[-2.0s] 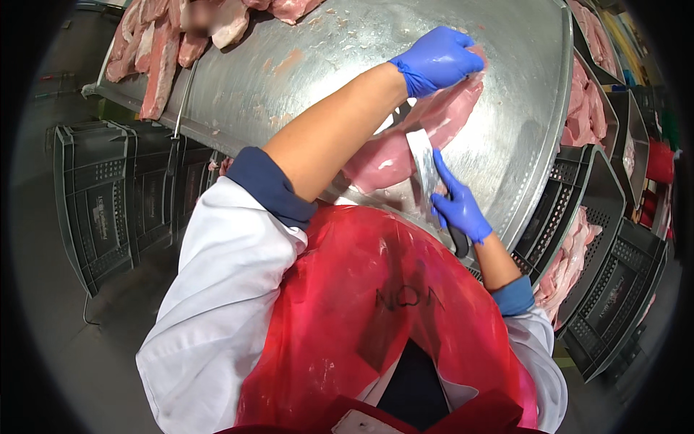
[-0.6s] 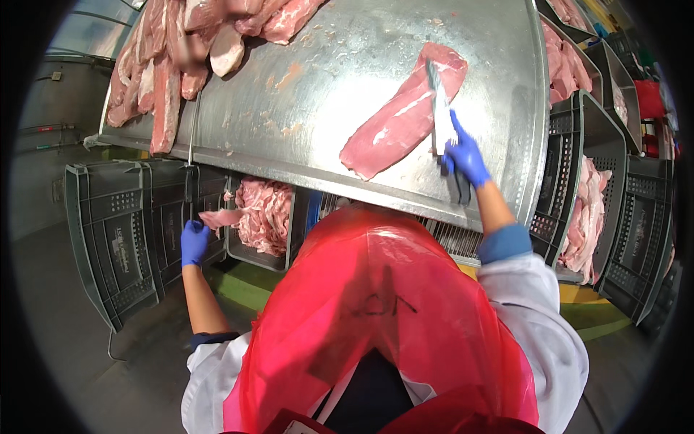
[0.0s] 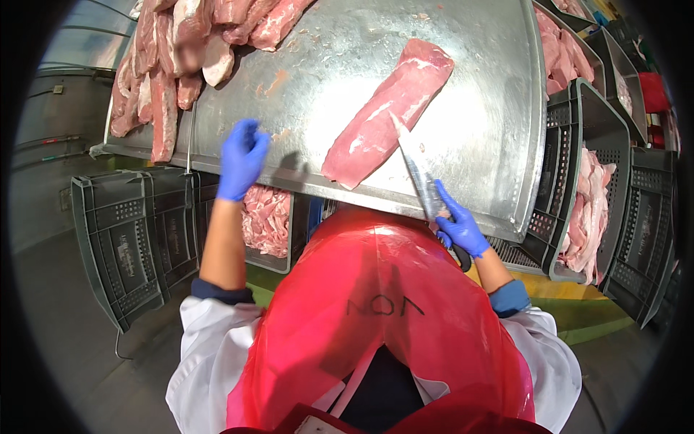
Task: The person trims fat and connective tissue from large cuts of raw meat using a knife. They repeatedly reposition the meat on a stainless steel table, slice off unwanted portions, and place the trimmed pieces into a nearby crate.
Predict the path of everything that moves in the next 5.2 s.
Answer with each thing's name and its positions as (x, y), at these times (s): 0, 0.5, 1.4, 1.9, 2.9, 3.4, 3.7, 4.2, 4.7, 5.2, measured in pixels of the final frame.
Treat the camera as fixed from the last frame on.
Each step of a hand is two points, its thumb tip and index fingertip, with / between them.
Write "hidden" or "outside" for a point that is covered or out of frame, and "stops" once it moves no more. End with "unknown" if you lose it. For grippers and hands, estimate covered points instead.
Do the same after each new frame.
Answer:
black-handled butcher knife: (425, 187) (455, 113) (460, 160) (395, 130) (466, 165) (482, 168) (471, 145) (476, 142) (484, 143) (481, 134)
lean pink pork loin: (388, 115) (394, 112) (390, 113) (401, 91) (407, 76) (390, 89) (518, 0) hidden hidden hidden
left hand: (267, 136)/(262, 126) (391, 94)/(386, 90) (252, 172)/(243, 166) (366, 149)/(341, 123) outside (390, 94)/(382, 78) outside/(512, 1) outside (201, 12)/(184, 18) outside
right hand: (439, 217)/(439, 179) (446, 129)/(462, 100) (458, 183)/(470, 147) (412, 148)/(394, 117) (467, 200)/(479, 168) (481, 205)/(496, 174) (474, 181)/(486, 151) (474, 167)/(488, 141) (481, 166)/(497, 142) (479, 158)/(495, 135)

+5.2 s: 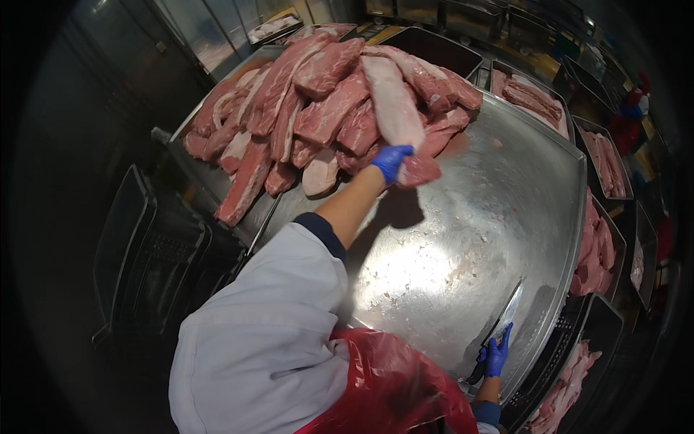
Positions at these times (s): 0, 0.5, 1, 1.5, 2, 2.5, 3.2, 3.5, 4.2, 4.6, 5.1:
black-handled butcher knife: (501, 324) (521, 339) (412, 310) (367, 250) (371, 234) (461, 326) (458, 316) (484, 354) outside outside outside
black-handled honing steel: (264, 226) (264, 226) (304, 278) (335, 306) (343, 302) (311, 254) (436, 334) (370, 243) (417, 248) stops
long fat-covered pork loin: (397, 114) (494, 295) stops
ragged strip of fat: hidden hidden hidden hidden hidden hidden hidden hidden (555, 389) (577, 398) hidden
left hand: (417, 152)/(415, 156) (339, 258)/(323, 242) (296, 308)/(292, 304) (311, 325)/(307, 320) (311, 320)/(306, 317) (291, 298)/(292, 302) (359, 330)/(362, 325) (344, 260)/(340, 255) (540, 405)/(542, 401) (586, 394)/(579, 395) unknown
right hand: (491, 343)/(512, 327) (502, 358)/(519, 345) (420, 334)/(427, 302) (369, 276)/(369, 247) (367, 259)/(375, 229) (440, 328)/(449, 310) (448, 343)/(436, 347) (478, 377)/(464, 375) outside outside outside

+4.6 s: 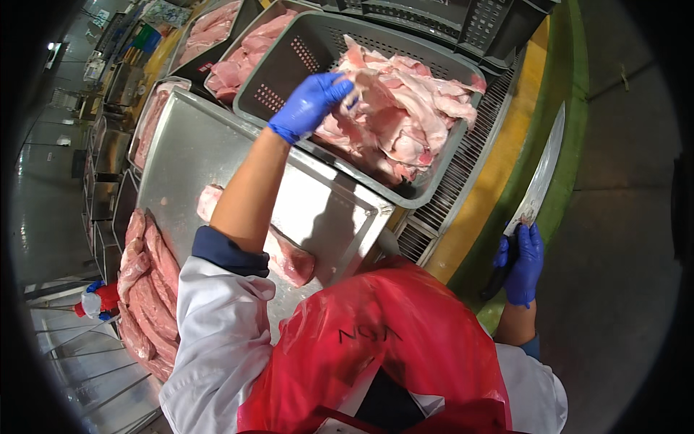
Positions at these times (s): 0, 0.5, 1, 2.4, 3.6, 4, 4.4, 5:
black-handled butcher knife: (531, 201) (519, 182) (507, 170) (326, 194) (236, 196) (243, 203) (252, 216) (282, 252)
ragged strip of fat: (363, 95) (285, 17) (200, 43) hidden hidden hidden hidden hidden
left hand: (351, 82)/(362, 90) outside (177, 31)/(202, 33) (254, 227)/(228, 229) (239, 224)/(215, 214) (239, 223)/(215, 214) (238, 221)/(214, 215) (247, 233)/(221, 226)
right hand: (522, 223)/(515, 219) (512, 207)/(504, 206) (499, 199)/(491, 199) (348, 221)/(347, 219) (236, 198)/(222, 179) (238, 202)/(228, 185) (253, 219)/(241, 199) (293, 258)/(274, 234)

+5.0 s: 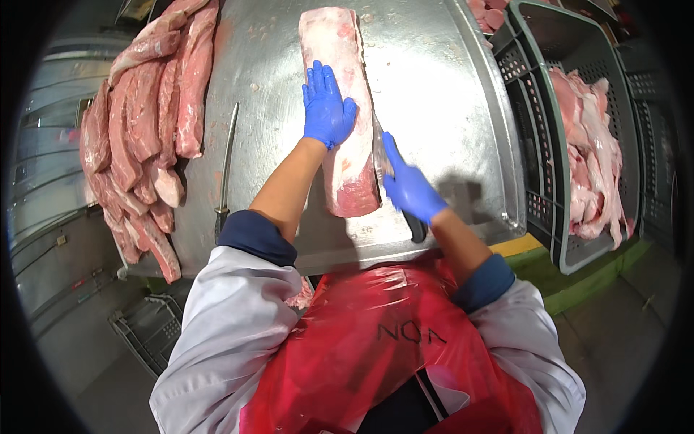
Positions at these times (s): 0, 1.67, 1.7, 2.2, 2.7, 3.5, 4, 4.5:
black-handled butcher knife: (384, 161) (378, 59) (370, 56) (364, 132) (327, 107) (376, 227) (300, 171) (344, 244)
long fat-covered pork loin: (343, 113) (340, 149) (339, 147) (330, 152) stops
long narrow meat strip: hidden (334, 62) (336, 60) (327, 59) (284, 66) (208, 199) (236, 210) (248, 215)
left hand: (352, 102)/(324, 66) (336, 69)/(332, 69) (338, 68)/(334, 68) (326, 64)/(327, 67) (289, 74)/(290, 77) (172, 189)/(175, 180) (278, 178)/(273, 168) (235, 209)/(231, 199)
right hand: (391, 178)/(392, 133) (382, 79)/(389, 41) (375, 74)/(382, 39) (380, 148)/(362, 109) (343, 122)/(331, 86) (406, 233)/(372, 200) (315, 181)/(297, 148) (350, 246)/(318, 222)

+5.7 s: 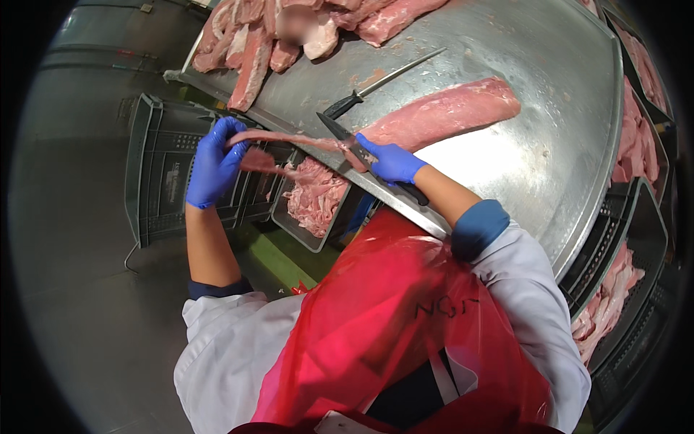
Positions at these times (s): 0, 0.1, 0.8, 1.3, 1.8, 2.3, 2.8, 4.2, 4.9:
black-handled butcher knife: (363, 154) (361, 165) (453, 138) (385, 145) (391, 186) (411, 198) (482, 187) (556, 209) (539, 170)
long fat-covered pork loin: (434, 119) (434, 119) (420, 118) (424, 113) (411, 116) (395, 118) (415, 106) (509, 124) (508, 121)
left hand: (239, 144)/(239, 137) (226, 141)/(225, 135) (359, 143)/(357, 138) (367, 151)/(364, 147) (360, 156)/(358, 153) (297, 161)/(296, 160) (403, 130)/(391, 104) (533, 165)/(533, 162) (542, 147)/(537, 143)
right hand: (374, 168)/(364, 141) (374, 178)/(362, 152) (452, 159)/(463, 124) (395, 167)/(394, 132) (402, 195)/(390, 164) (437, 216)/(414, 180) (486, 220)/(496, 177) (545, 222)/(569, 206) (529, 193)/(546, 168)

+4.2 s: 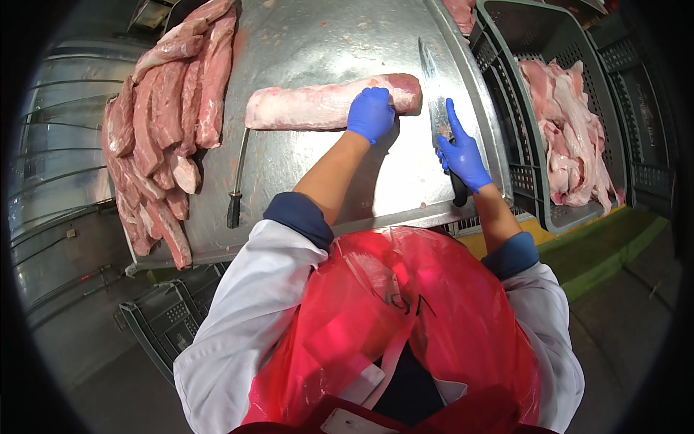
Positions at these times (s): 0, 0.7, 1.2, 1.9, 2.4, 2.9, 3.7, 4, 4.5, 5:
black-handled butcher knife: (438, 117) (392, 106) (394, 150) (351, 154) (377, 85) (398, 97) (338, 135) (324, 138) (307, 122) (286, 162)
long fat-covered pork loin: (333, 104) (330, 104) (332, 106) (332, 106) (319, 106) (306, 111) (252, 140) stops
short sliver of fat: hidden hidden (360, 90) (312, 81) hidden hidden hidden hidden hidden hidden
wide sheet of fat: hidden hidden hidden hidden hidden hidden (322, 101) (302, 103) (281, 108) (252, 117)
left hand: (389, 106)/(387, 104) (378, 87)/(373, 89) (365, 68)/(364, 70) (295, 62)/(297, 66) (329, 135)/(322, 127) (329, 134)/(313, 124) (352, 105)/(343, 99) (347, 98)/(334, 91) (315, 84)/(302, 78) (282, 87)/(267, 77)
right hand: (440, 138)/(448, 102) (402, 133)/(397, 98) (396, 159)/(389, 123) (360, 165)/(360, 129) (382, 98)/(375, 63) (403, 120)/(402, 83) (344, 159)/(346, 128) (327, 150)/(331, 122) (312, 147)/(316, 119) (292, 173)/(289, 143)

